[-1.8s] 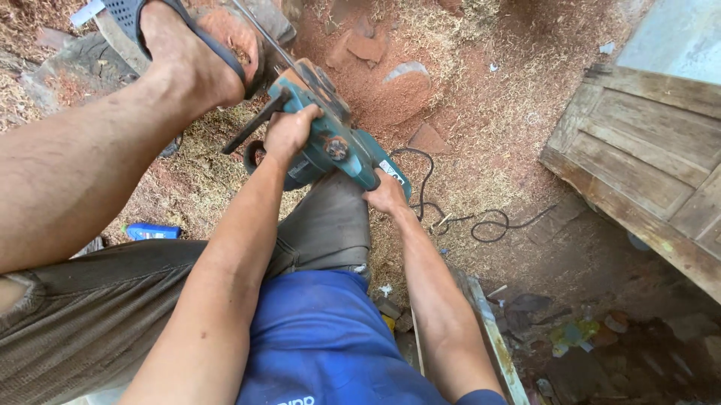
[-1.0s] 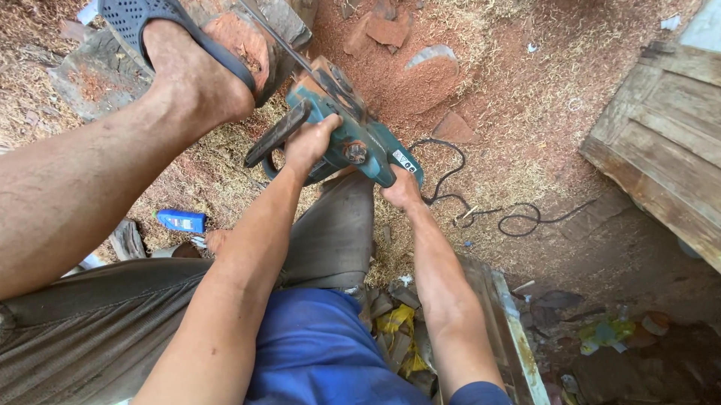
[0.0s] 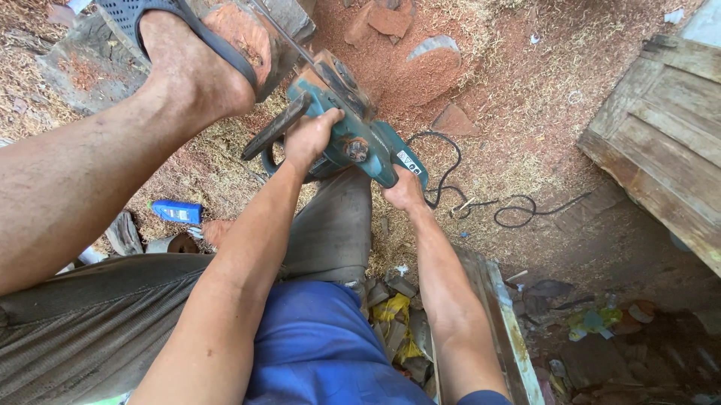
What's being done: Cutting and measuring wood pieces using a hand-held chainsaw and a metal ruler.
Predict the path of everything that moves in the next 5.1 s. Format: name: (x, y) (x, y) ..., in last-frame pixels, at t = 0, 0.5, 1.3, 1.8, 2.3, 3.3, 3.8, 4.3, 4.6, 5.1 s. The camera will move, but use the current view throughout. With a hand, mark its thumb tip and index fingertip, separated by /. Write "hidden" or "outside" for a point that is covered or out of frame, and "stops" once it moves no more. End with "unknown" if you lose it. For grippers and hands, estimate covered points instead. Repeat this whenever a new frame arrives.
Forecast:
teal electric chainsaw: (345, 132) (344, 132) (345, 130) (344, 132) (364, 149) (422, 204) (332, 120) (199, 23) (177, 35) (140, 49)
reddish wood block: (250, 32) (250, 32) (250, 32) (250, 32) (250, 32) (175, 62) outside (34, 213) (53, 200) (16, 183)
left hand: (341, 114)/(331, 122) (340, 113)/(331, 123) (341, 113)/(328, 123) (341, 113)/(326, 120) (384, 170)/(367, 164) (172, 128)/(59, 58) outside outside outside outside
right hand: (385, 190)/(384, 181) (385, 193)/(384, 179) (385, 191)/(383, 176) (386, 192)/(386, 178) (381, 216)/(365, 200) (434, 216)/(429, 228) (343, 114)/(331, 117) outside/(190, 8) (152, 12)/(186, 20) outside

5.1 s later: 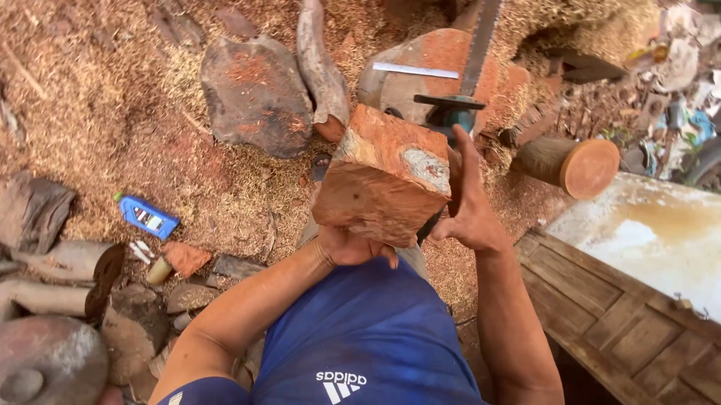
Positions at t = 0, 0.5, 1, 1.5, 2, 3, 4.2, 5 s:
reddish wood block: (383, 178) (395, 209) (405, 215) (396, 228) (383, 255) (439, 245) (413, 248) (399, 183)
metal ruler: (416, 71) (416, 71) (416, 71) (416, 71) (409, 54) (428, 248) (378, 172) (375, 115)
left hand: (331, 186)/(396, 200) (372, 161)/(393, 167) (416, 147)/(390, 170) (394, 79)/(402, 51) (388, 66)/(383, 64) (438, 252)/(440, 248) (402, 219)/(413, 205) (387, 156)/(391, 155)
right hand: (431, 242)/(459, 130) (406, 272)/(456, 225) (426, 246)/(430, 192) (420, 245)/(402, 223) (432, 279)/(415, 242) (464, 293)/(467, 245) (426, 303)/(501, 264) (469, 196)/(420, 182)

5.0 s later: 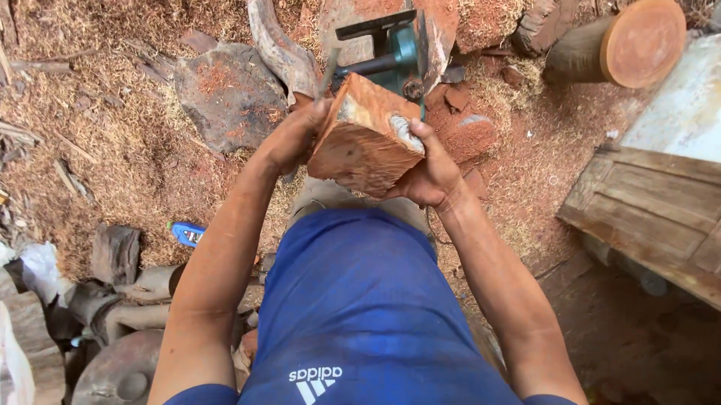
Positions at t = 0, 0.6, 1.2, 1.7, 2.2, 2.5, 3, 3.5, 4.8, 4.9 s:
teal electric chainsaw: (400, 56) (400, 56) (400, 56) (400, 56) (400, 56) (400, 56) (400, 56) (432, 116) (365, 52) (365, 52)
reddish wood block: (366, 135) (367, 135) (309, 150) (366, 220) (389, 241) (353, 188) (389, 205) (492, 211) (455, 73) (453, 72)
metal ruler: (329, 73) (315, 128) (237, 111) (333, 219) (256, 120) (263, 164) (263, 164) (263, 164) hidden hidden
left hand: (322, 102)/(344, 106) (319, 133)/(330, 142) (255, 139)/(292, 127) (292, 187)/(318, 187) (274, 112)/(260, 122) (322, 174)/(326, 159) (359, 194)/(356, 173) (407, 112)/(399, 95) (452, 95)/(436, 41) (453, 94)/(436, 47)
right hand: (419, 119)/(375, 123) (428, 111)/(388, 117) (345, 199)/(372, 111) (398, 198)/(368, 202) (413, 201)/(399, 209) (379, 184)/(371, 164) (428, 197)/(403, 186) (529, 194)/(500, 193) (532, 69)/(508, 80) (534, 96)/(518, 103)

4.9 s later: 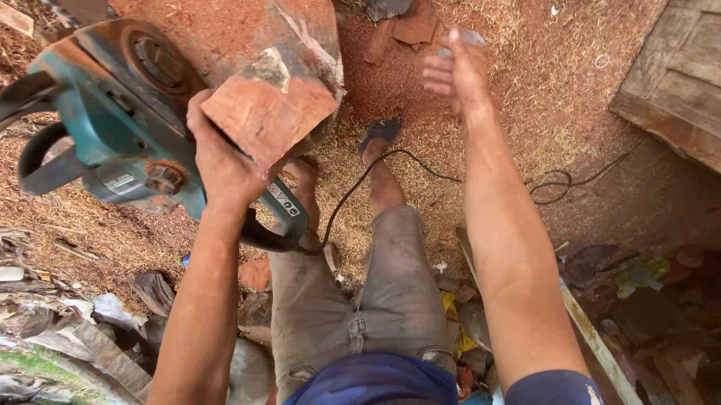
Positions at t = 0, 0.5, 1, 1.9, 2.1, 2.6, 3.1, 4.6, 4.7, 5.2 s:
reddish wood block: (270, 110) (281, 129) (270, 96) (272, 99) (266, 102) (278, 102) (288, 89) (281, 105) (277, 112) (283, 147)
small dark wood wedge: (388, 8) (388, 8) (388, 8) (388, 8) (388, 8) (388, 8) (388, 12) (319, 149) (334, 143) (308, 188)
left hand: (290, 140)/(213, 95) (295, 181)/(204, 107) (216, 123)/(240, 97) (216, 122)/(222, 90) (206, 126)/(213, 88) (214, 103)/(227, 94) (246, 74)/(256, 70) (297, 114)/(273, 103) (240, 139)/(250, 109) (277, 213)/(271, 196)
right hand: (454, 33)/(442, 38) (391, 92)/(345, 77) (297, 121)/(297, 49) (267, 162)/(313, 64) (314, 113)/(322, 72) (379, 75)/(360, 65) outside (285, 134)/(282, 91) (280, 136)/(277, 101) (258, 140)/(267, 94)

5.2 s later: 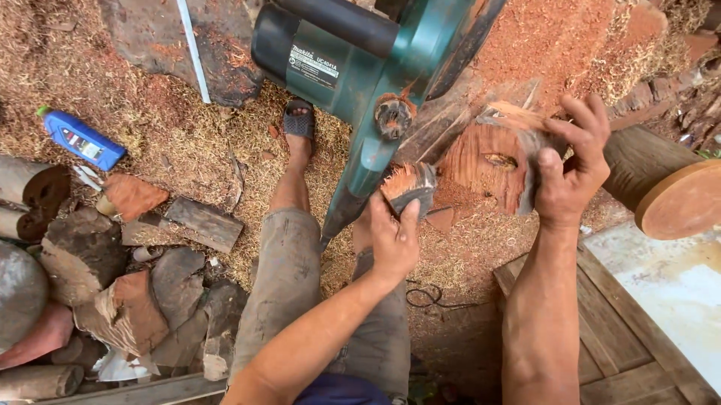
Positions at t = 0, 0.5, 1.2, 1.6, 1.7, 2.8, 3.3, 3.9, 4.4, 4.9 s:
teal electric chainsaw: (389, 73) (389, 73) (389, 73) (395, 104) (394, 105) (435, 247) (448, 247) (448, 231) stops
reddish wood block: (496, 160) (490, 149) (526, 182) stops
small dark wood wedge: (408, 188) (431, 120) (407, 113) (407, 113) (407, 113) hidden hidden hidden hidden hidden
left hand: (417, 200)/(400, 177) (432, 142)/(410, 114) (422, 184)/(416, 161) (430, 95)/(379, 48) (439, 95)/(384, 76) (458, 284)/(417, 251) (482, 294)/(458, 257) (481, 265)/(449, 225) (479, 261)/(444, 230) (478, 255)/(442, 219)
right hand: (546, 155)/(554, 122) (530, 133)/(535, 125) (580, 156)/(609, 122) (494, 262)/(494, 254) (450, 282)/(452, 274) (415, 310)/(440, 288) (412, 296)/(428, 282) (422, 293)/(433, 285) stops

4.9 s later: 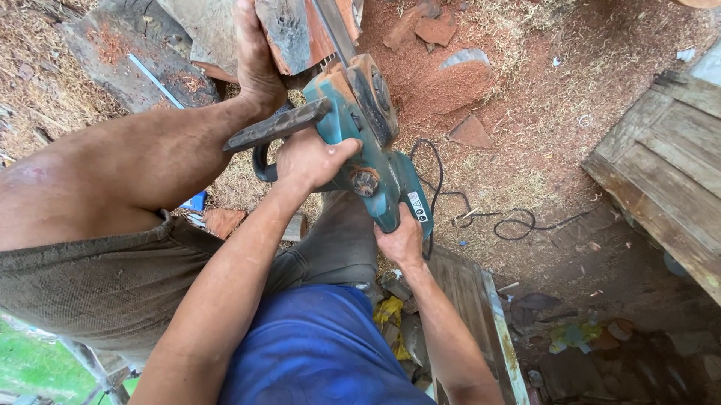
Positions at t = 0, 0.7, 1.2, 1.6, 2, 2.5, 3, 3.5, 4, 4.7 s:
left hand: (357, 147)/(323, 129) (355, 145)/(323, 135) (355, 145)/(331, 144) (355, 145)/(325, 146) (354, 146)/(329, 146) (355, 146)/(340, 140) (356, 147)/(336, 143) (355, 143)/(334, 139) (355, 141)/(332, 136) (361, 146)/(342, 140)
right hand: (378, 222)/(391, 209) (376, 225)/(389, 215) (378, 224)/(390, 213) (378, 226)/(391, 214) (378, 225)/(392, 213) (379, 220)/(391, 209) (378, 218)/(392, 208) (378, 223)/(393, 213) (378, 222)/(393, 212) (381, 208)/(395, 197)

